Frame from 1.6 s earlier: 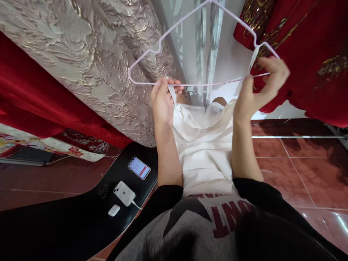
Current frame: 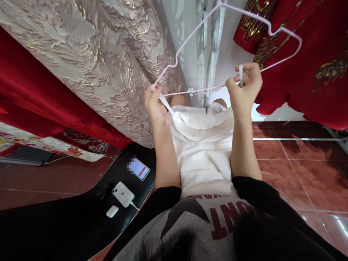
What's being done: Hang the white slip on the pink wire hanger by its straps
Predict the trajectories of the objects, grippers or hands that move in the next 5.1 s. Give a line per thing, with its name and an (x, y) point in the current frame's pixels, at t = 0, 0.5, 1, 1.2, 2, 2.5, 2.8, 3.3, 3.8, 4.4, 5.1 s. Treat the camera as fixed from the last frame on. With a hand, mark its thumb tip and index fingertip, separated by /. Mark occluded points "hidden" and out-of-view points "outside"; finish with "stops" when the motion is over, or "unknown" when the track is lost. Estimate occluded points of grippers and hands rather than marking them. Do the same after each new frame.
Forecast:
pink wire hanger: (224, 47) (224, 48) (224, 49) (222, 50) (221, 49) (222, 47) (225, 47) (215, 51) stops
left hand: (158, 89)/(158, 88) (151, 91)/(151, 83) (161, 92)/(151, 77) (178, 79)/(168, 64) (147, 76)/(154, 80) (146, 76)/(152, 78) (149, 76)/(153, 79) (150, 83)/(144, 79) (169, 79)/(171, 84) (142, 68)/(148, 53) (173, 80)/(183, 83)
right hand: (229, 77)/(236, 73) (229, 80)/(238, 72) (228, 81)/(238, 72) (224, 81)/(232, 74) (296, 64)/(310, 51) (292, 29)/(284, 34) (267, 51)/(270, 27) (203, 89)/(198, 90) (206, 90)/(199, 92) (208, 90)/(200, 92) (232, 80)/(226, 70)

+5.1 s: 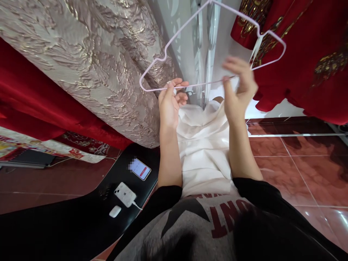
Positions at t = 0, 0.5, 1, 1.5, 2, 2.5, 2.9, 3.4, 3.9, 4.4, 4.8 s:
pink wire hanger: (212, 47) (205, 47) (205, 47) (219, 43) (218, 45) (216, 46) (212, 45) (214, 42) (219, 42) (212, 49) (211, 47)
left hand: (169, 79)/(179, 81) (162, 81)/(170, 85) (163, 80)/(169, 85) (158, 91)/(162, 82) (161, 78)/(154, 69) (166, 74)/(164, 64) (144, 74)/(146, 74) (145, 74)/(146, 74) (147, 74)/(150, 75) (147, 74)/(146, 75) (173, 79)/(172, 79)
right hand: (228, 76)/(223, 66) (252, 51)/(245, 53) (310, 66)/(302, 64) (225, 75)/(228, 76) (222, 77)/(225, 77) (220, 80)/(221, 79) (267, 75)/(255, 62) (291, 38)/(296, 30) (257, 33)/(267, 33) (201, 88)/(199, 84) (200, 89)/(201, 90)

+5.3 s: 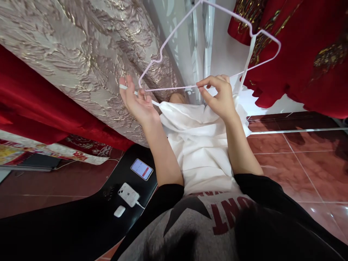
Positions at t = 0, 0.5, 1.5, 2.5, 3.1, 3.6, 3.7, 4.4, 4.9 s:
pink wire hanger: (208, 46) (201, 46) (208, 43) (201, 48) (202, 47) (206, 44) (205, 44) (206, 44) (203, 47)
left hand: (129, 84)/(125, 73) (161, 82)/(165, 84) (161, 83)/(164, 86) (143, 80)/(138, 69) (148, 74)/(140, 63) (137, 82)/(139, 75) (135, 81)/(138, 75) (139, 79)/(142, 76) (157, 81)/(159, 78)
right hand: (199, 88)/(198, 88) (242, 74)/(249, 55) (284, 56)/(266, 49) (210, 82)/(210, 85) (207, 86)/(209, 84) (264, 66)/(279, 49) (266, 59)/(278, 40) (238, 58)/(231, 52) (200, 86)/(204, 89)

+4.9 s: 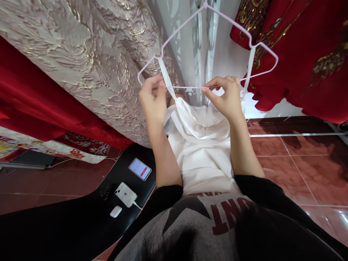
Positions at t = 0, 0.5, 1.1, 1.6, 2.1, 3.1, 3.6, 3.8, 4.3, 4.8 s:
pink wire hanger: (207, 49) (204, 48) (207, 49) (201, 48) (202, 48) (199, 49) (205, 49) (203, 49) (207, 48) (208, 48)
left hand: (160, 81)/(162, 78) (140, 73)/(154, 62) (128, 83)/(124, 70) (163, 77)/(167, 81) (161, 82)/(165, 81) (160, 82)/(165, 80) (155, 82)/(157, 80) (137, 92)/(140, 87) (131, 81)/(125, 71) (157, 66)/(154, 60)
right hand: (202, 88)/(206, 91) (202, 86)/(208, 92) (203, 86)/(207, 91) (236, 76)/(239, 59) (243, 71)/(232, 73) unknown

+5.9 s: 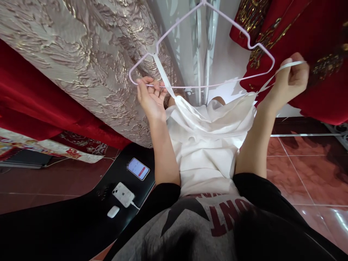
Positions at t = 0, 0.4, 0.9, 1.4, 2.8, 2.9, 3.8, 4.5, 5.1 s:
white slip with straps: (207, 144) (206, 144) (204, 144) (199, 145) (201, 144) (200, 144) (204, 145) (204, 143) (201, 145)
left hand: (135, 75)/(149, 83) (132, 71)/(151, 83) (139, 73)/(154, 85) (152, 83)/(156, 89) (130, 67)/(125, 55) (120, 79)/(122, 70) (162, 78)/(170, 80) (161, 78)/(171, 81) (168, 81)/(174, 82)
right hand: (290, 60)/(293, 58) (249, 51)/(248, 52) (245, 70)/(238, 64) (205, 84)/(208, 92) (205, 87)/(208, 93) (205, 86)/(208, 92) (243, 78)/(239, 70) (283, 62)/(309, 27) (208, 85)/(213, 70)

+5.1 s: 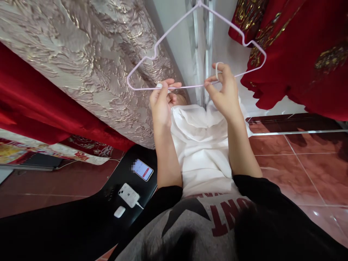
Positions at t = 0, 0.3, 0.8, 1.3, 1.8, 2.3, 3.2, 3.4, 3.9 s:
pink wire hanger: (198, 48) (204, 48) (207, 47) (207, 47) (205, 48) (201, 46) (205, 46) (210, 45) (211, 47)
left hand: (167, 83)/(173, 83) (148, 92)/(152, 88) (150, 76)/(153, 75) (165, 74)/(169, 79) (142, 74)/(147, 78) (153, 76)/(166, 84) (156, 76)/(168, 86) (157, 80)/(170, 86) (164, 95)/(174, 103)
right hand: (207, 84)/(211, 69) (216, 79)/(226, 60) (215, 78)/(229, 59) (214, 79)/(224, 62) (216, 77)/(223, 63) (254, 71)/(247, 64) (281, 38)/(275, 24) (232, 54)/(228, 54) (203, 83)/(203, 83)

